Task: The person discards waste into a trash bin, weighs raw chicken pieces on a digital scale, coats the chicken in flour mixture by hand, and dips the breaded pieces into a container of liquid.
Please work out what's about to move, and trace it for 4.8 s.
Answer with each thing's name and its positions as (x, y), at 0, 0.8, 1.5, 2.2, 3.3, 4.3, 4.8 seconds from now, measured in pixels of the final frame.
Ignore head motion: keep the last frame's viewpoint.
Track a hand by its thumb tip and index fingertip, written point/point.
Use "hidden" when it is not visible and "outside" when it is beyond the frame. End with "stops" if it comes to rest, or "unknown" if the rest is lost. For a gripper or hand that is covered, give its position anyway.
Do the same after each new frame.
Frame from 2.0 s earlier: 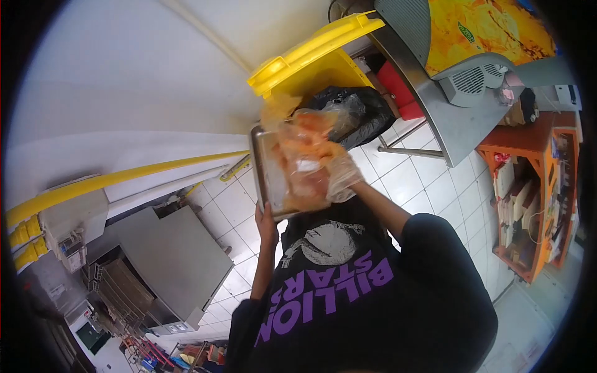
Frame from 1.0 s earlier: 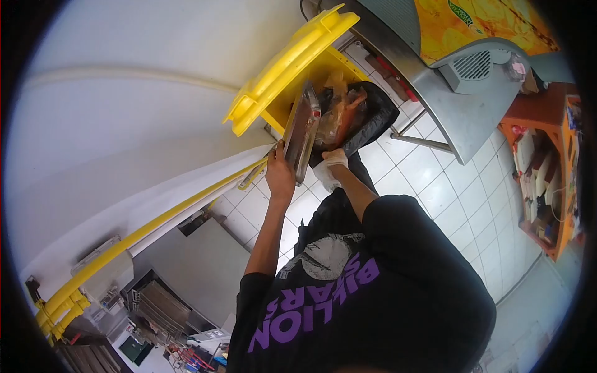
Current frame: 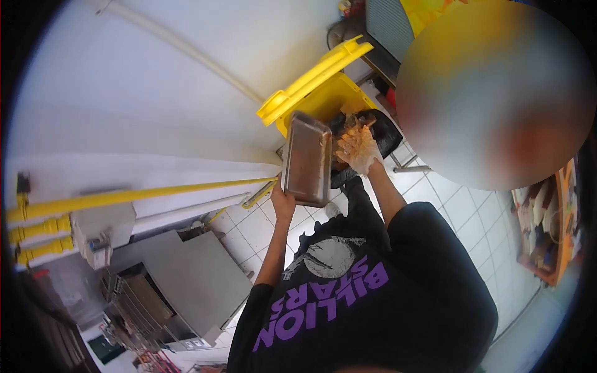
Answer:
shallow steel tray: (308, 159) (294, 283) (280, 365) outside outside (157, 342) (148, 344)
left hand: (287, 191)/(282, 173) (319, 312)/(309, 307) outside outside outside (158, 352)/(159, 350) (149, 350)/(148, 348)
right hand: (365, 128)/(349, 132) (269, 300)/(272, 300) outside outside (159, 372)/outside (127, 331)/(126, 327) (141, 323)/(140, 320)

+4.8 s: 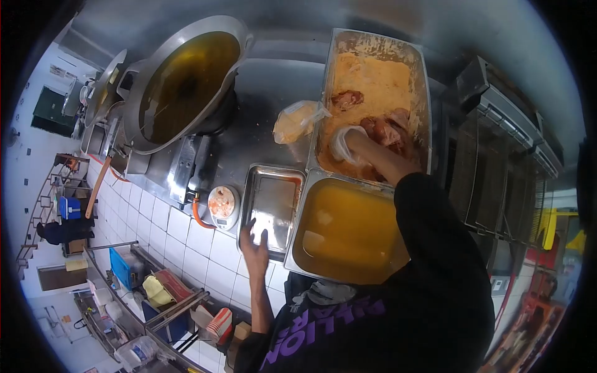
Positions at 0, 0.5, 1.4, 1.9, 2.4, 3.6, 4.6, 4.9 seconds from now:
small raw chicken piece: (347, 99) (353, 87) (382, 91) (398, 93) stops
left hand: (264, 232)/(253, 221) (308, 213)/(299, 194) (302, 215)/(303, 199) (306, 214)/(304, 198) (311, 213)/(304, 196) (305, 212)/(304, 197) stops
right hand: (339, 152)/(341, 147) (347, 92)/(351, 90) (384, 131)/(380, 123) (383, 160)/(384, 158) (380, 131)/(382, 128) (402, 152)/(405, 144) (391, 147)/(392, 136) (397, 151)/(399, 140)

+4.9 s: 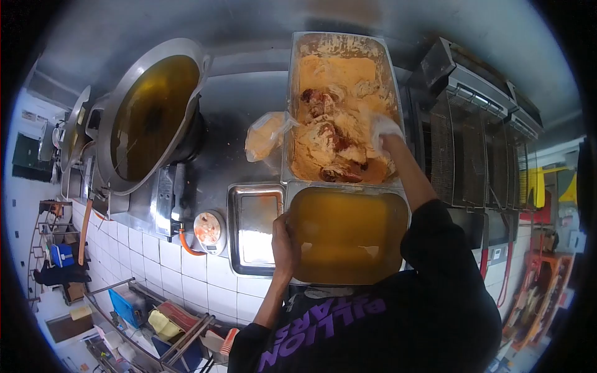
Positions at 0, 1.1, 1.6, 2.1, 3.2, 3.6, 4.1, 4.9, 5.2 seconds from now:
raw chicken piece: (326, 137) (326, 137) (326, 137) (326, 137) (328, 136) (323, 124) (332, 122) hidden hidden
raw chicken piece: (340, 173) (341, 167) (360, 149) (347, 156) (354, 163) hidden hidden hidden hidden
left hand: (292, 228)/(287, 214) (291, 226)/(288, 214) (292, 227)/(289, 214) (292, 225)/(290, 214) (289, 227)/(288, 216) (290, 186)/(274, 174) (293, 163)/(283, 148) (298, 160)/(287, 145) (297, 159)/(287, 145)
right hand: (372, 147)/(373, 135) (343, 173)/(347, 174) (378, 147)/(379, 144) (358, 167)/(360, 165) (353, 145)/(355, 139) (325, 139)/(330, 137) (370, 165)/(369, 158) (346, 166)/(352, 164) (348, 103)/(353, 102)

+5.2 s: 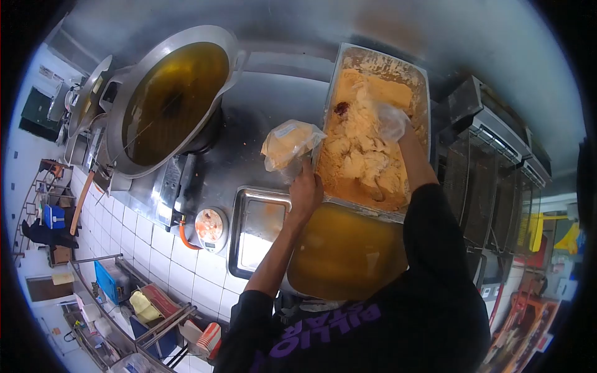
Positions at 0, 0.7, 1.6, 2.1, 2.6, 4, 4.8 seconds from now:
right hand: (373, 126)/(378, 125) (358, 140)/(361, 137) (340, 180)/(342, 174) (389, 155)/(387, 152) (379, 140)/(381, 135) (408, 133)/(409, 132) (398, 131)/(397, 128)

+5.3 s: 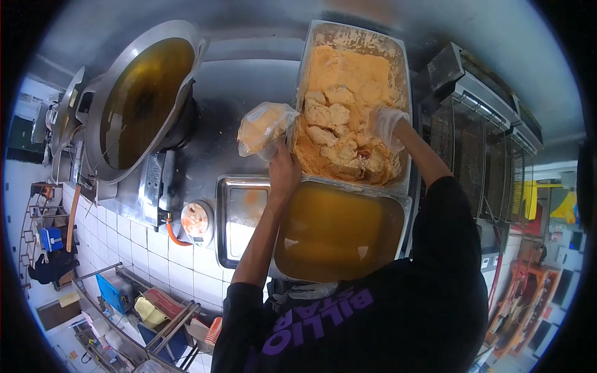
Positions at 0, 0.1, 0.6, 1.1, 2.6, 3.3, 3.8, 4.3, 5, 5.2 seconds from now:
large raw chicken portion: (372, 121) (371, 125) (372, 124) (372, 132) (339, 219) (337, 230) (336, 221) (334, 238) (334, 238) (337, 234)
right hand: (376, 128)/(375, 124) (372, 127)/(373, 124) (391, 124)/(393, 121) (373, 144)/(373, 138) (347, 223)/(346, 213) (337, 244)/(338, 235) (335, 234)/(336, 223) (357, 239)/(355, 224) (347, 250)/(344, 240) (340, 242)/(341, 236)

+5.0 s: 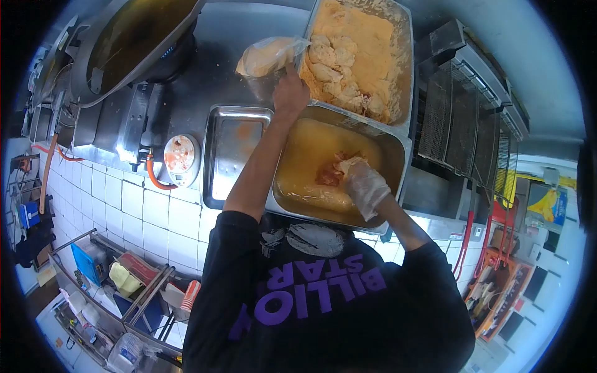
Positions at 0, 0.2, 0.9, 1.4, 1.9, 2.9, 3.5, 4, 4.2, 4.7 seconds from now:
large raw chicken portion: (336, 172) (334, 173) (334, 162) (338, 163) (319, 152) (331, 170) (356, 152) (381, 65) stops
right hand: (349, 184)/(345, 174) (338, 181)/(337, 176) (352, 177)/(349, 168) (337, 175)/(336, 165) (306, 169)/(307, 162) (338, 174)/(334, 159) (373, 146)/(368, 130) (398, 61)/(394, 56) (400, 68)/(398, 66) (386, 111)/(386, 111)

